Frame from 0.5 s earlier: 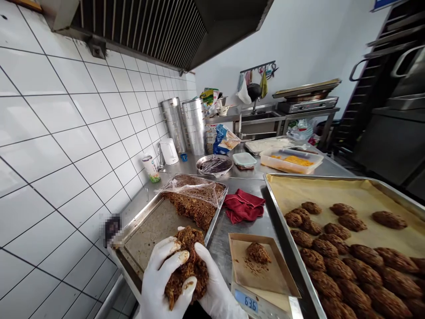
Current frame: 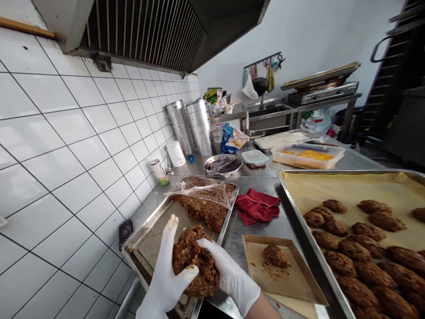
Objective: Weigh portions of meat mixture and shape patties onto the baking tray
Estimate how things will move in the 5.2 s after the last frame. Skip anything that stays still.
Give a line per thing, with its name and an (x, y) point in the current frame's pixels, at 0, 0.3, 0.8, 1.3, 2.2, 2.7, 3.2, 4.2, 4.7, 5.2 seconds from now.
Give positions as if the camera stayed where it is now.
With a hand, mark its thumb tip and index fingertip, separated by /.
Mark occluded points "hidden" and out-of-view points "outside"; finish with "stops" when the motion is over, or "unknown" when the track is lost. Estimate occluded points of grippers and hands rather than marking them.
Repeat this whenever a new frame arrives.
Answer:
large lump of meat mixture: (196, 261) (191, 259) (190, 254) (186, 254) (193, 252) (176, 256) (188, 253) (184, 247) (178, 269) (178, 252)
left hand: (192, 264)/(176, 225) (189, 251)/(181, 230) (188, 252)/(185, 243) (181, 235)/(178, 223) (190, 244)/(184, 227) (165, 253)/(160, 238) (177, 255)/(165, 231) unknown
right hand: (194, 241)/(189, 240) (199, 223)/(190, 226) (191, 237)/(191, 228) (195, 219)/(181, 226) (197, 229)/(191, 223) (186, 240)/(183, 228) (197, 238)/(196, 228) (200, 238)/(191, 228) (181, 245)/(181, 242) (201, 242)/(201, 225)

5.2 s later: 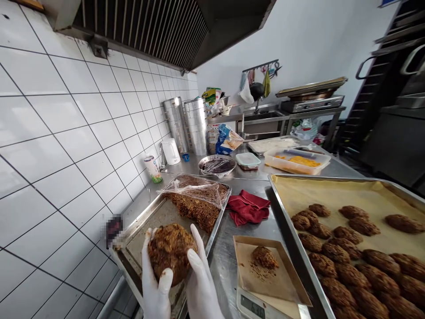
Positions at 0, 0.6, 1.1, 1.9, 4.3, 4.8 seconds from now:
large lump of meat mixture: (172, 252) (182, 245) (198, 273) hidden hidden hidden
left hand: (166, 260)/(150, 234) (172, 240)/(164, 218) (185, 265)/(180, 245) outside (278, 272)/(280, 264) (287, 273)/(289, 264)
right hand: (197, 242)/(197, 224) (198, 224)/(187, 218) (217, 249)/(197, 241) outside unknown

